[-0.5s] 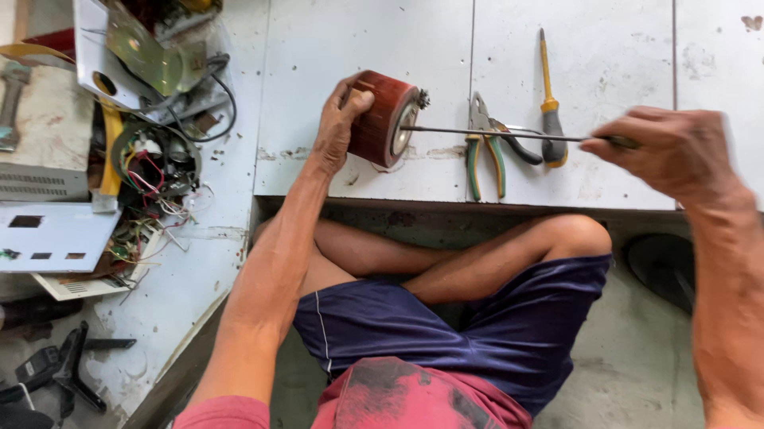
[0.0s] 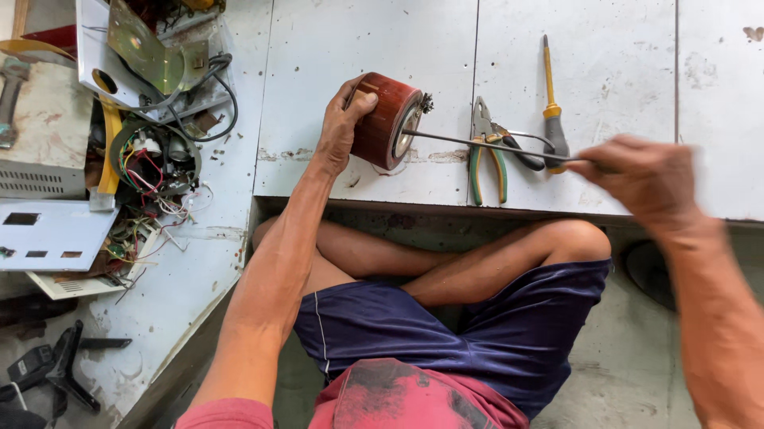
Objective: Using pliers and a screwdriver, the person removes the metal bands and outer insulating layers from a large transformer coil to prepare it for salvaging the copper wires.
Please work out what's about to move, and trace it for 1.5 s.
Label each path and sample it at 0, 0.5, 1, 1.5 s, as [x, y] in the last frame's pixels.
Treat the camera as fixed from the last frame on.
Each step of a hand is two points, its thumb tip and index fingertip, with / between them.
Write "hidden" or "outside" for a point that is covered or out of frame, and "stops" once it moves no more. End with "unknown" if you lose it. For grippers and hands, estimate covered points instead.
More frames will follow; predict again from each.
long thin screwdriver with dark handle: [511, 149] [506, 157] [499, 148] [601, 111]
left hand: [372, 99]/[374, 79] [371, 95]/[373, 76] [369, 98]/[368, 76] [366, 89]/[359, 74]
right hand: [580, 159]/[593, 153] [563, 169]/[579, 165] [551, 160]/[559, 154] [653, 180]/[658, 175]

